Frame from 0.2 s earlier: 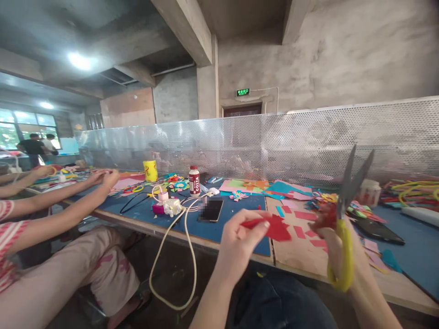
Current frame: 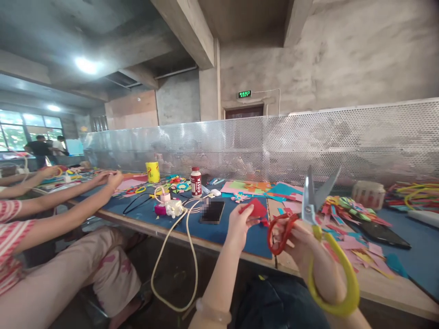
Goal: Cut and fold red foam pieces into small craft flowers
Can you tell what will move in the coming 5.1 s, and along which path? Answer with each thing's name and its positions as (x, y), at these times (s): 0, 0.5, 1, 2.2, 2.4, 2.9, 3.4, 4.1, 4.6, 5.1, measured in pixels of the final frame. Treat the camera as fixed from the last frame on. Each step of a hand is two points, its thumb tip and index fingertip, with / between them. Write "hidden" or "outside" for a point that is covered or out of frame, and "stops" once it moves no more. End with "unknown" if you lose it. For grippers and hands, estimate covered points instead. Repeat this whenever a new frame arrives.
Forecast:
scissors with red and yellow handles: (311, 223) (286, 239) hidden (270, 248) (282, 242) (269, 237) (264, 238) (257, 242) (261, 245) (262, 244)
folded red foam piece: (257, 209) (262, 222) (264, 226) (256, 214) (254, 209) (251, 195) (248, 192) (241, 197) (243, 198) (246, 201)
left hand: (254, 208)/(253, 209) (262, 220)/(261, 220) (262, 223)/(263, 221) (256, 217)/(259, 214) (254, 211)/(253, 205) (248, 198)/(247, 189) (248, 196)/(246, 187) (240, 201)/(240, 192) (244, 204)/(242, 192) (245, 207)/(242, 199)
right hand: (292, 226)/(284, 227) (273, 249)/(267, 249) unknown

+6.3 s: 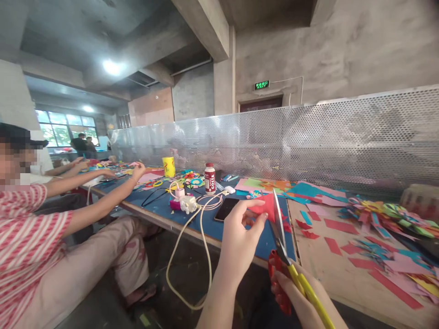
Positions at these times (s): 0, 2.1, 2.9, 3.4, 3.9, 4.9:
scissors with red and yellow handles: (283, 253) hidden hidden (282, 267) stops
folded red foam piece: (266, 207) (271, 213) (263, 217) (263, 219) (266, 219) (267, 219)
left hand: (265, 216)/(265, 206) (267, 220)/(266, 210) (264, 225)/(259, 213) (268, 228)/(262, 214) stops

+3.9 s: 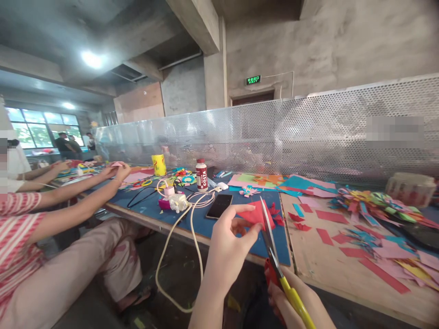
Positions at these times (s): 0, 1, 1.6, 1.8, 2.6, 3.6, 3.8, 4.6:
scissors with red and yellow handles: (274, 262) (274, 263) (273, 262) (272, 261) (275, 258) (276, 257) (276, 256) (275, 251)
folded red foam piece: (257, 215) (258, 215) (258, 214) (257, 214) (258, 211) (259, 209) (259, 207) (243, 203)
left hand: (260, 226)/(255, 211) (260, 225)/(255, 211) (256, 219)/(255, 211) (256, 218)/(251, 206) (258, 216)/(251, 202) (261, 215)/(256, 201) (261, 214)/(256, 201) (243, 204)/(240, 196)
right hand: (269, 279)/(264, 275) (268, 281)/(264, 283) (268, 283)/(264, 285) (269, 285)/(266, 288) (268, 277)/(273, 293) (268, 273)/(276, 293) (268, 271)/(276, 292) (265, 264)/(271, 285)

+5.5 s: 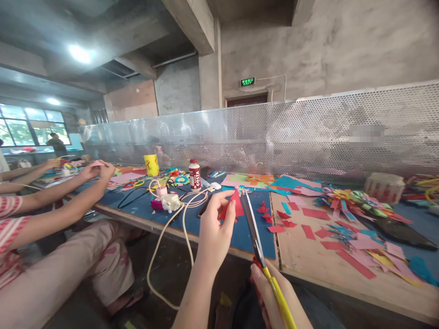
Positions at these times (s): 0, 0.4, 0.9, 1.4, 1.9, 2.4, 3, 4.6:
scissors with red and yellow handles: (259, 253) (259, 254) (258, 255) (258, 255) (258, 255) (258, 256) (258, 256) (326, 228)
folded red foam piece: (235, 205) (238, 205) (237, 205) (237, 204) (238, 204) (238, 205) (238, 204) (255, 202)
left hand: (234, 204)/(234, 195) (237, 204)/(237, 195) (236, 204)/(237, 195) (235, 204)/(236, 195) (236, 204)/(238, 196) (237, 205)/(237, 196) (237, 205)/(238, 196) (253, 198)/(252, 199)
right hand: (248, 261)/(249, 282) (248, 264)/(256, 287) (247, 264)/(253, 287) (247, 264)/(252, 287) (248, 265)/(253, 289) (249, 265)/(253, 287) (250, 264)/(256, 290) (300, 242)/(313, 228)

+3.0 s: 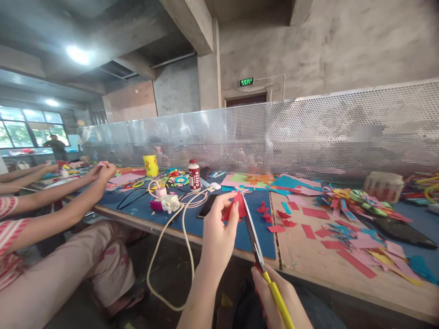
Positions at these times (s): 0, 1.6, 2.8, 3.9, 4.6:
scissors with red and yellow handles: (259, 256) (326, 227) (274, 257) (276, 257) (278, 258)
folded red foam piece: (238, 205) (255, 202) (263, 207) (266, 208) (267, 208)
left hand: (237, 205)/(237, 196) (252, 198)/(251, 199) (263, 202)/(256, 209) (266, 203)/(259, 211) (265, 201)/(260, 209)
right hand: (251, 265)/(256, 291) (300, 242)/(314, 227) (263, 260)/(258, 277) (264, 260)/(262, 284) (268, 261)/(258, 278)

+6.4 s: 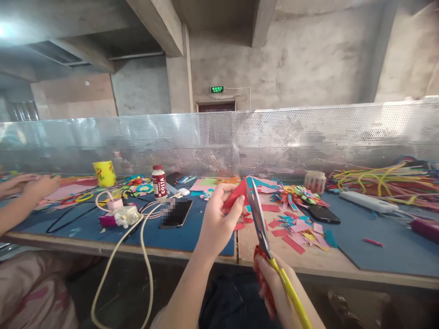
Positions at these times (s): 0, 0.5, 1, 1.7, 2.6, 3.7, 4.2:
right hand: (254, 250)/(254, 273) (250, 251)/(252, 272) (249, 250)/(251, 272) (249, 251)/(248, 271) (250, 254)/(247, 272) (253, 249)/(244, 267) (249, 252)/(251, 277)

